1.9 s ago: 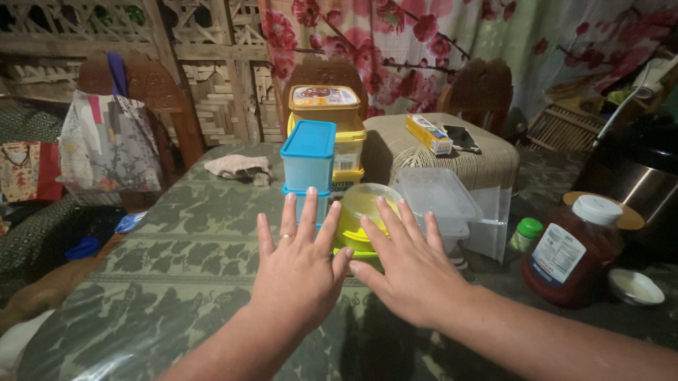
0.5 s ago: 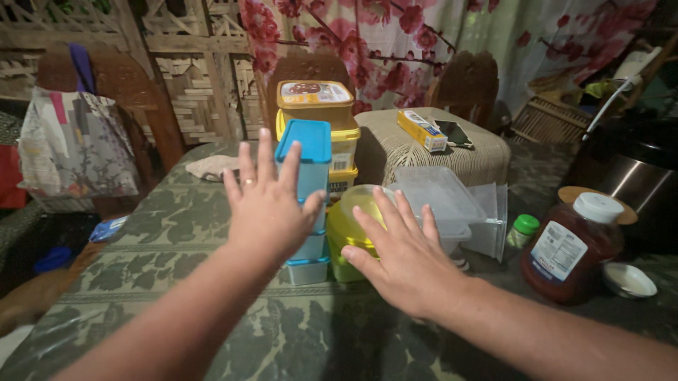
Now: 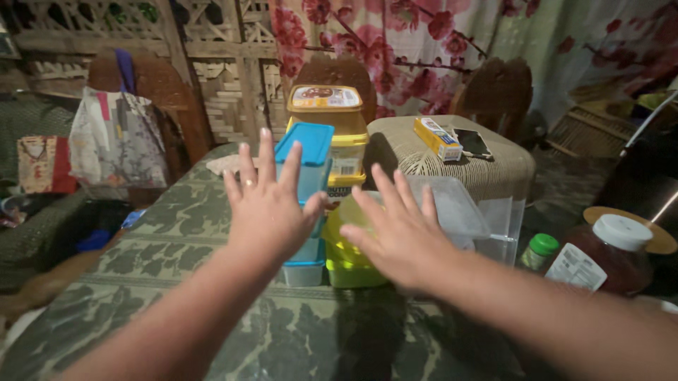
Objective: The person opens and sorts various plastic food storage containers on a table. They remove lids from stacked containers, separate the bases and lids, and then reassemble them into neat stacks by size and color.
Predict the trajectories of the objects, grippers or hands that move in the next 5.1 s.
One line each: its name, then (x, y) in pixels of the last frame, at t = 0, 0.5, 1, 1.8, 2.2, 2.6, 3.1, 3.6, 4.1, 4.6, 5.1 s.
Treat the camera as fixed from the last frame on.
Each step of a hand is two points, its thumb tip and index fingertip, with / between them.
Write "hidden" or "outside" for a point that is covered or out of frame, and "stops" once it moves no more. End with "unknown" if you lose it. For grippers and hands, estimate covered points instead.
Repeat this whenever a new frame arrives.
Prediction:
blue rectangular lid: (307, 143) (307, 143) (307, 143) (307, 143) (279, 120) (283, 145) (194, 153) (131, 245) (132, 262) (137, 268) (137, 268)
narrow translucent container: (311, 181) (311, 181) (311, 181) (311, 181) (286, 162) (288, 178) (228, 173) (227, 281) (245, 273) (226, 269) (242, 267)
left hand: (324, 198)/(293, 142) (326, 181)/(290, 127) (323, 174)/(299, 139) (299, 205)/(275, 139) (275, 177)/(267, 133) (271, 172)/(274, 154) (205, 198)/(206, 173) (180, 274)/(180, 269) (185, 306)/(181, 297) (209, 304)/(211, 316) (251, 308)/(248, 299)
right hand: (349, 233)/(359, 188) (337, 207)/(345, 168) (324, 190)/(340, 157) (306, 203)/(337, 150) (279, 178)/(308, 116) (309, 159)/(330, 129) (268, 187)/(259, 174) (255, 290)/(257, 301) (280, 297)/(282, 299) (272, 293)/(273, 290) (319, 218)/(345, 191)

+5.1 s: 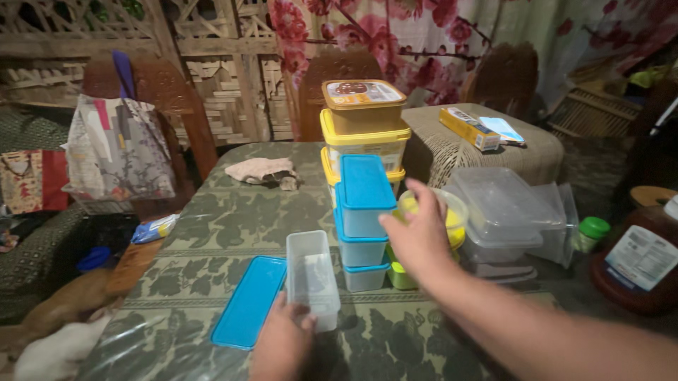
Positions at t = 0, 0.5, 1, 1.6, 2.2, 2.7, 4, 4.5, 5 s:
blue rectangular lid: (367, 181) (365, 178) (364, 179) (230, 162) (250, 297) (177, 289) stops
blue rectangular lid: (359, 236) (359, 236) (359, 236) (359, 236) (359, 236) (359, 236) (346, 208) (301, 214) (290, 215)
narrow translucent container: (312, 278) (309, 244) (309, 244) (309, 244) (309, 244) (266, 277) (238, 314) stops
narrow translucent container: (366, 221) (364, 220) (373, 241) (290, 209) (292, 252) (304, 258) (267, 300) stops
narrow translucent container: (362, 253) (362, 253) (362, 253) (362, 253) (362, 253) (362, 253) (349, 255) (320, 257) (308, 266)
left hand: (309, 320)/(302, 310) (327, 244)/(317, 229) (386, 213)/(351, 195) (224, 187)/(245, 200) (240, 310)/(184, 317) (286, 324)/(273, 302) (212, 325)/(207, 302) (315, 229)/(293, 227) (292, 240)/(271, 219)
right hand: (387, 220)/(411, 189) (374, 214)/(385, 184) (370, 228)/(378, 191) (310, 257)/(321, 250) (315, 294)/(325, 284) (330, 298)/(342, 287) (341, 245)/(360, 217) (313, 262)/(330, 211) (329, 233)/(323, 234)

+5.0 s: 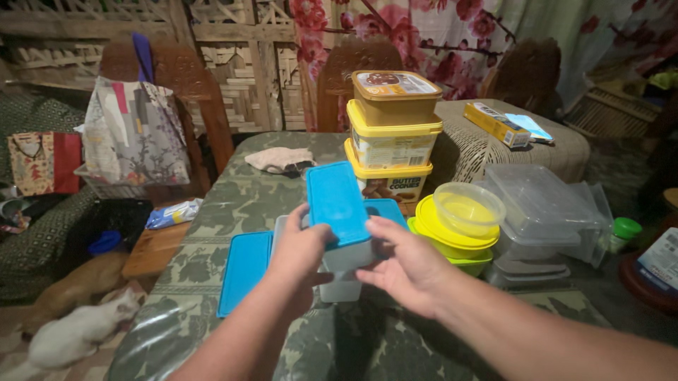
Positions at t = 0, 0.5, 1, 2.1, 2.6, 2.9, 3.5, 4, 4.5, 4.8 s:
blue rectangular lid: (337, 202) (310, 197) (277, 216) (232, 275) stops
blue rectangular lid: (387, 212) (387, 212) (387, 212) (387, 212) (387, 229) (380, 235) (398, 241) (360, 205) (313, 174) (231, 247)
narrow translucent container: (347, 255) (341, 220) (348, 227) (312, 228) (298, 242) stops
narrow translucent container: (387, 269) (387, 269) (387, 269) (387, 269) (387, 269) (382, 279) (409, 308) (385, 222) (364, 232) (351, 237)
left hand: (335, 228)/(308, 207) (337, 230)/(290, 221) (271, 230)/(276, 224) (284, 242)/(286, 244) (275, 255)/(271, 248) (279, 252)/(265, 229) (404, 273)/(374, 245) (378, 243)/(328, 219) (318, 209)/(320, 210) (206, 247)/(218, 248)
right hand: (373, 222)/(362, 223) (347, 248)/(340, 230) (367, 239)/(364, 238) (374, 237)/(370, 243) (406, 256)/(406, 271) (402, 268)/(402, 279) (415, 295)/(406, 286) (389, 273)/(387, 256) (400, 243)/(379, 243) (380, 241)/(364, 226)

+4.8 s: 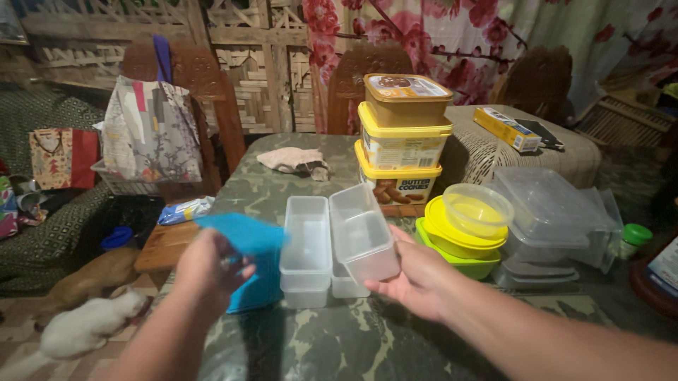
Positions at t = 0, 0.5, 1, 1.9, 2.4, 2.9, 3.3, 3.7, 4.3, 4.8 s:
blue rectangular lid: (247, 238) (255, 266) (266, 263) stops
round clear container: (478, 214) (478, 214) (478, 214) (436, 224) (439, 259) (425, 295) (412, 313) (394, 324) (300, 339) (300, 339)
round clear lid: (479, 204) (479, 204) (479, 204) (434, 209) (434, 246) (447, 264) (445, 249) (405, 310) (298, 337) (200, 341)
left hand: (223, 237)/(233, 239) (228, 277)/(227, 280) (247, 247)/(243, 231) (404, 210)/(404, 228) (401, 226)/(435, 247) (379, 270)/(422, 288) (363, 292)/(393, 305) (330, 299)/(343, 322) (251, 328)/(245, 328) (248, 314)/(207, 305)
right hand: (390, 238)/(375, 223) (375, 228)/(371, 233) (396, 234)/(392, 244) (452, 223)/(455, 215) (446, 245)/(443, 244) (461, 232)/(454, 242) (456, 232)/(455, 237) (430, 276)/(426, 285) (362, 322)/(356, 323) (454, 256)/(460, 225)

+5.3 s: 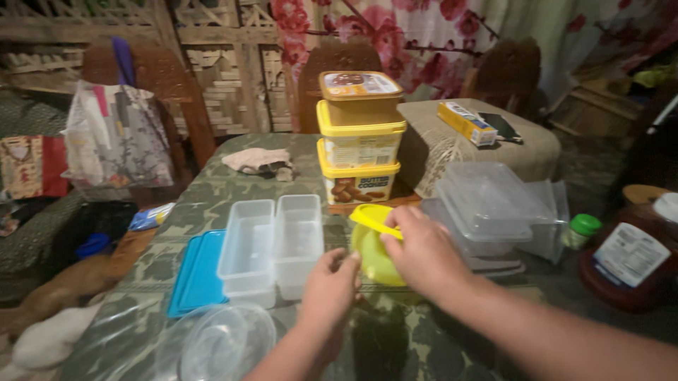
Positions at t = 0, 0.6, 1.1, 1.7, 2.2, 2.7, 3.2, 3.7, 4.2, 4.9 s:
round yellow lid: (378, 220) (412, 198) (399, 262) (347, 334) (106, 321) (136, 360) (116, 377) stops
round yellow bowl: (379, 255) (390, 251) (371, 336) (318, 335) stops
square green lid: (371, 259) (371, 259) (371, 259) (371, 259) (391, 241) (372, 250) (376, 247) (386, 214) (410, 223) (314, 365)
square green container: (385, 267) (385, 267) (385, 267) (385, 267) (383, 270) (362, 273) (366, 282) (384, 266) (387, 261) (236, 329)
left hand: (357, 251)/(354, 246) (364, 260)/(365, 273) (320, 308)/(332, 317) (283, 333)/(277, 328) outside/(43, 376) outside/(64, 376) (327, 296)/(330, 255) (366, 306)/(364, 282) (373, 287)/(370, 278) outside
right hand: (386, 237)/(395, 224) (433, 191)/(438, 186) (418, 212)/(412, 217) (358, 277)/(350, 285) (397, 275)/(392, 256) (369, 287)/(383, 264) (368, 271)/(380, 265) (399, 230)/(401, 228) (449, 195)/(437, 196) (355, 328)/(357, 337)

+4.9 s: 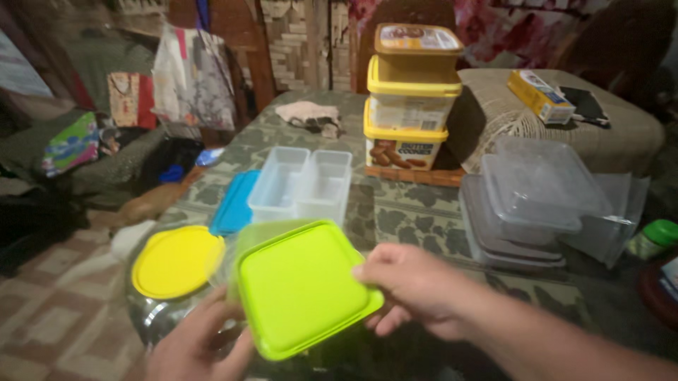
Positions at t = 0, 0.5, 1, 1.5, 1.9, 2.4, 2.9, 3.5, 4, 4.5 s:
square green lid: (307, 287) (193, 247) (164, 240) (189, 242) (182, 241) stops
square green container: (254, 249) (148, 249) (159, 271) (164, 277) (186, 274) stops
large clear rectangular lid: (546, 176) (546, 176) (546, 176) (546, 176) (546, 176) (548, 176) (538, 188) (451, 200) (420, 204) (408, 261)
small clear rectangular lid: (533, 207) (533, 207) (533, 207) (533, 207) (533, 207) (533, 207) (533, 207) (534, 185) (528, 187) (471, 248)
left hand: (259, 328)/(250, 308) (142, 287)/(130, 273) (125, 258)/(139, 256) (162, 250)/(140, 231) (186, 207)/(148, 179) (426, 217)/(423, 183) (515, 228)/(495, 195) (436, 230)/(428, 198) (403, 233)/(394, 203) (385, 285)/(384, 260)
right hand: (358, 270)/(360, 280) (244, 254)/(248, 250) (195, 266)/(203, 260) (249, 249)/(254, 239) (517, 201)/(528, 180) (604, 199)/(607, 188) (587, 208)/(585, 208) (583, 194)/(580, 208) (579, 190)/(581, 188) (516, 272)/(511, 270)

